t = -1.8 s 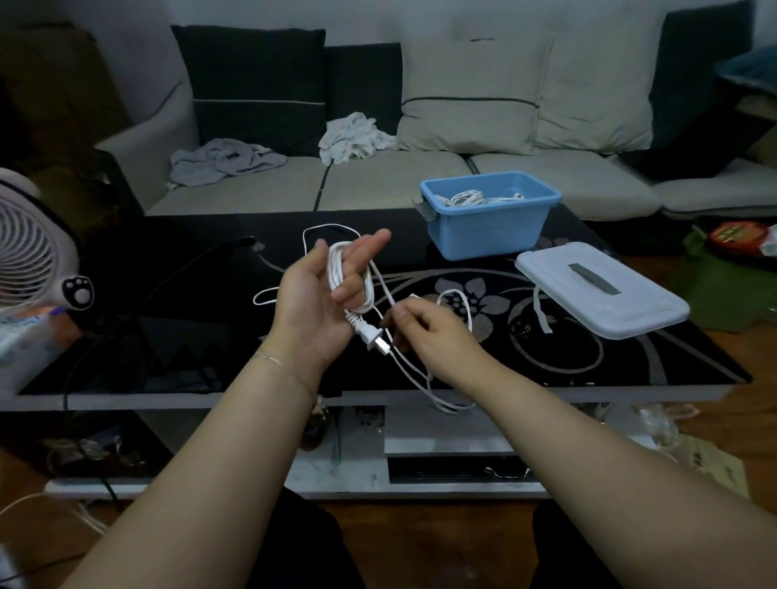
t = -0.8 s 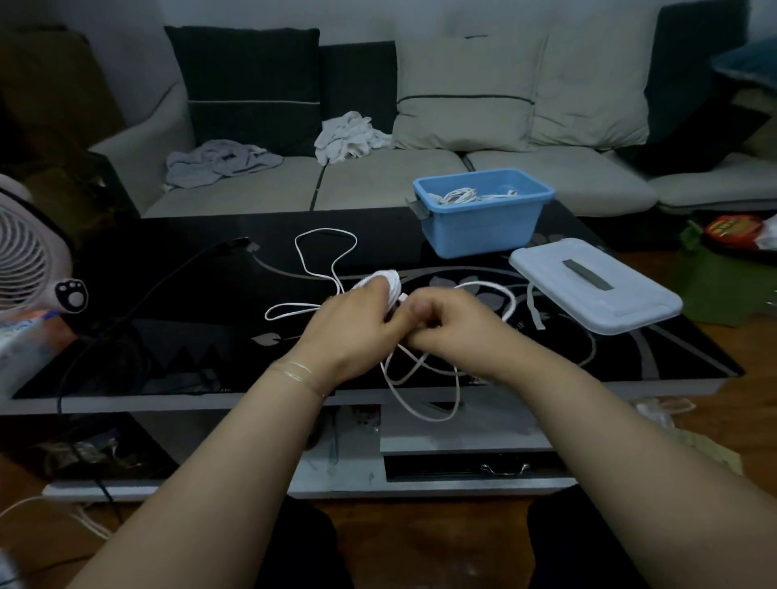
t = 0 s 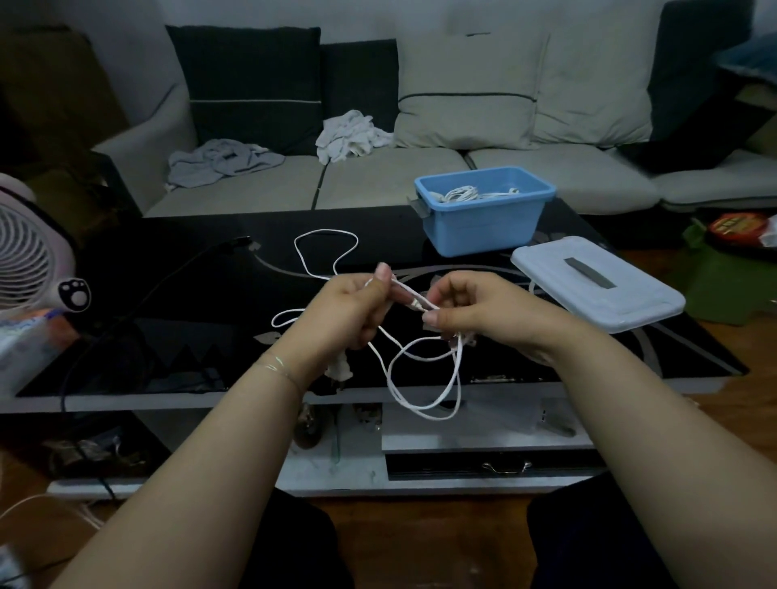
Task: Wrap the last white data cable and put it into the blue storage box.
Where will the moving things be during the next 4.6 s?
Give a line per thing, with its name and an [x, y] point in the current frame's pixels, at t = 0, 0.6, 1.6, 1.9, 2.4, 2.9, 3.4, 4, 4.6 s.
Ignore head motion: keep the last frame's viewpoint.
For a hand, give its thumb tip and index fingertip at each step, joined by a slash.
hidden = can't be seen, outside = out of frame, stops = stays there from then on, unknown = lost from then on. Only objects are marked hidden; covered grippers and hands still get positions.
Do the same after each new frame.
white cable with plug: [410, 298] [372, 337] [387, 310] [389, 310] [373, 302] [386, 275] [407, 351] [413, 373] [449, 331]
left hand: [387, 261]/[413, 299] [270, 235]/[311, 251] [397, 261]/[440, 301] [390, 257]/[440, 285] [357, 245]/[381, 273] [406, 272]/[399, 287] [385, 269]/[393, 302] [371, 265]/[389, 318] [476, 344]/[476, 360]
right hand: [423, 319]/[423, 308] [410, 398]/[386, 421] [419, 269]/[411, 311] [419, 296]/[399, 310] [390, 379]/[386, 350] [378, 369]/[377, 364] [443, 313]/[415, 313] [461, 348]/[455, 318] [468, 305]/[472, 336]

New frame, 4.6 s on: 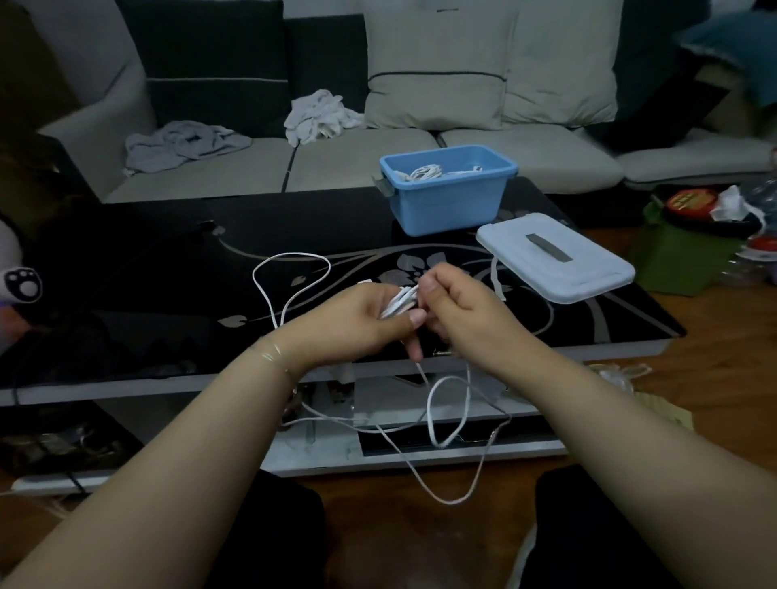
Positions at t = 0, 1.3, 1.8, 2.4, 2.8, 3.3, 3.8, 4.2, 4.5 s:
white cable with plug: [401, 302] [335, 277] [338, 284] [372, 304] [374, 313] [352, 296] [321, 283] [330, 286] [360, 281]
left hand: [427, 314]/[427, 329] [336, 223]/[364, 228] [334, 211]/[348, 219] [424, 330]/[376, 336] [391, 319]/[379, 345] [363, 247]/[402, 280] [327, 235]/[351, 238] [341, 242]/[351, 238] [384, 267]/[391, 302]
right hand: [418, 277]/[423, 306] [352, 294]/[354, 311] [348, 322]/[340, 313] [381, 327]/[395, 339] [383, 305]/[402, 315] [395, 258]/[403, 287] [343, 303]/[355, 318] [336, 327]/[344, 332] [353, 317]/[360, 316]

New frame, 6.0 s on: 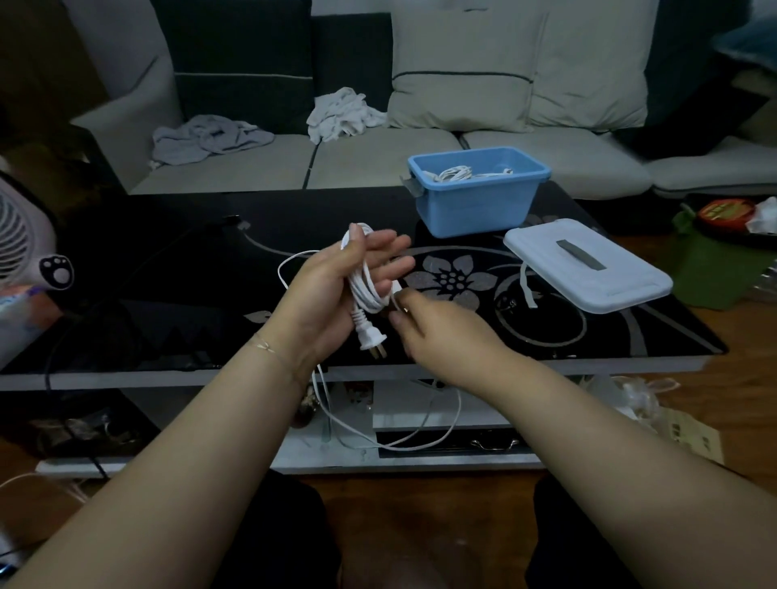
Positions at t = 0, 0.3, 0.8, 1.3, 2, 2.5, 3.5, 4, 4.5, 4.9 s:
white cable with plug: [363, 285] [378, 289] [383, 298] [395, 268] [387, 303] [373, 286] [409, 284] [390, 280] [395, 283] [385, 294]
left hand: [360, 226]/[396, 239] [376, 241]/[392, 240] [395, 250]/[411, 267] [408, 264]/[420, 291] [403, 246]/[426, 290] [395, 257]/[415, 242] [446, 270]/[448, 309] [417, 259]/[439, 293] [426, 289]/[442, 291] [413, 259]/[446, 271]
right hand: [388, 309]/[389, 304] [379, 333]/[380, 333] [398, 304]/[408, 330] [401, 305]/[415, 320] [419, 254]/[433, 265] [407, 281]/[393, 255] [398, 318]/[401, 309] [442, 239]/[446, 262] [431, 242]/[433, 267] [416, 264]/[402, 279]

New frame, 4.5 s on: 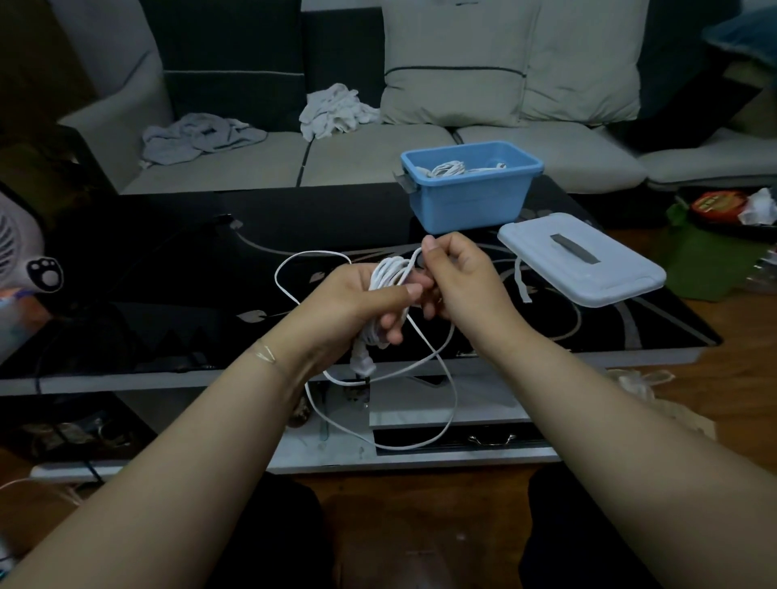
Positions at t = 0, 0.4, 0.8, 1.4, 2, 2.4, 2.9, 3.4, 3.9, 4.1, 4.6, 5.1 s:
white cable with plug: [387, 279] [377, 291] [368, 263] [370, 258] [390, 281] [383, 262] [384, 302] [380, 294] [353, 277] [337, 276] [387, 285] [392, 292]
left hand: [418, 285]/[434, 287] [404, 255]/[438, 267] [395, 272]/[391, 238] [391, 275]/[381, 237] [440, 278]/[422, 297] [402, 243]/[427, 277] [401, 262]/[431, 269] [402, 265]/[422, 249] [361, 239]/[367, 226] [347, 238]/[343, 226] [418, 261]/[426, 321] [418, 308]/[408, 323]
right hand: [423, 238]/[425, 263] [408, 260]/[395, 275] [380, 312]/[374, 287] [382, 318]/[373, 319] [396, 277]/[406, 285] [416, 241]/[422, 255] [411, 244]/[411, 265] [396, 267]/[379, 259] [373, 310]/[378, 327] [372, 319]/[375, 327] [384, 311]/[393, 313] [396, 270]/[431, 281]

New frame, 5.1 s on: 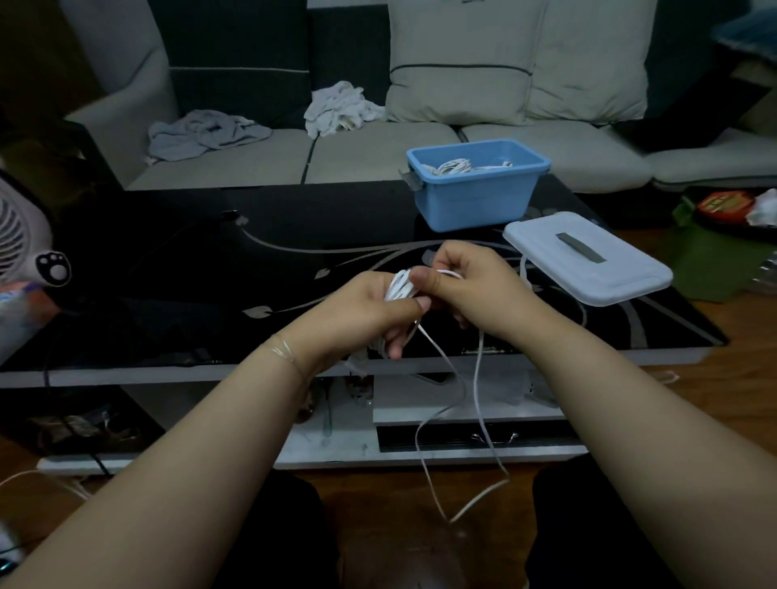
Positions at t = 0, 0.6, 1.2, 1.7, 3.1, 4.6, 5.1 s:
white cable with plug: [399, 288] [383, 291] [366, 282] [368, 256] [410, 296] [386, 277] [417, 263]
left hand: [425, 304]/[415, 319] [404, 249]/[437, 268] [370, 227]/[396, 239] [387, 242]/[384, 235] [445, 301]/[421, 334] [393, 223]/[414, 233] [441, 261]/[426, 272]
right hand: [404, 266]/[439, 277] [419, 256]/[406, 278] [396, 320]/[386, 313] [396, 329]/[386, 326] [412, 282]/[425, 272] [414, 333]/[401, 297] [423, 320]/[443, 339]

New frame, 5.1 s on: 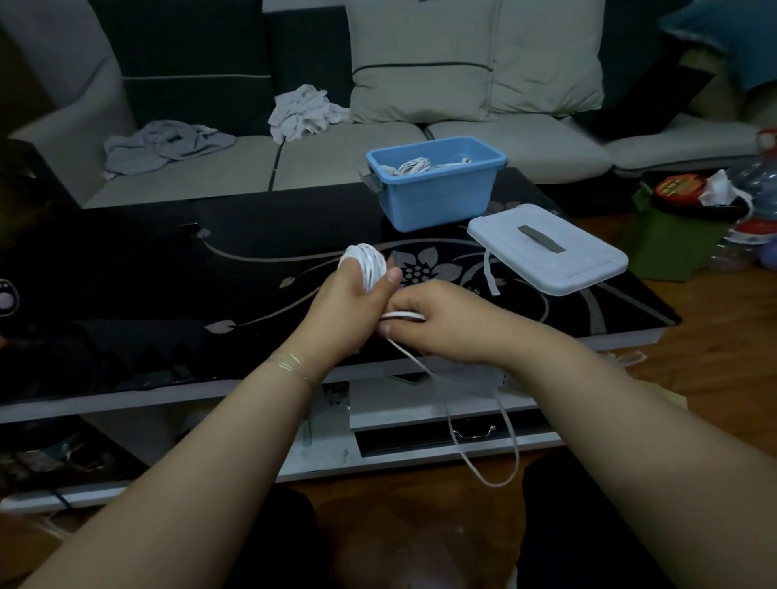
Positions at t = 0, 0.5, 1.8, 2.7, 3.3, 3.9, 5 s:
white cable with plug: [369, 267] [381, 274] [393, 281] [391, 257] [421, 276] [416, 281] [453, 233]
left hand: [394, 263]/[383, 275] [402, 240]/[410, 303] [415, 248]/[439, 239] [417, 248]/[418, 271] [461, 276]/[446, 297] [426, 231]/[452, 232] [491, 216]/[468, 246]
right hand: [377, 325]/[397, 342] [399, 274]/[412, 284] [418, 272]/[398, 269] [402, 310]/[418, 328] [458, 239]/[479, 266] [450, 257]/[441, 277] [466, 298]/[477, 316]

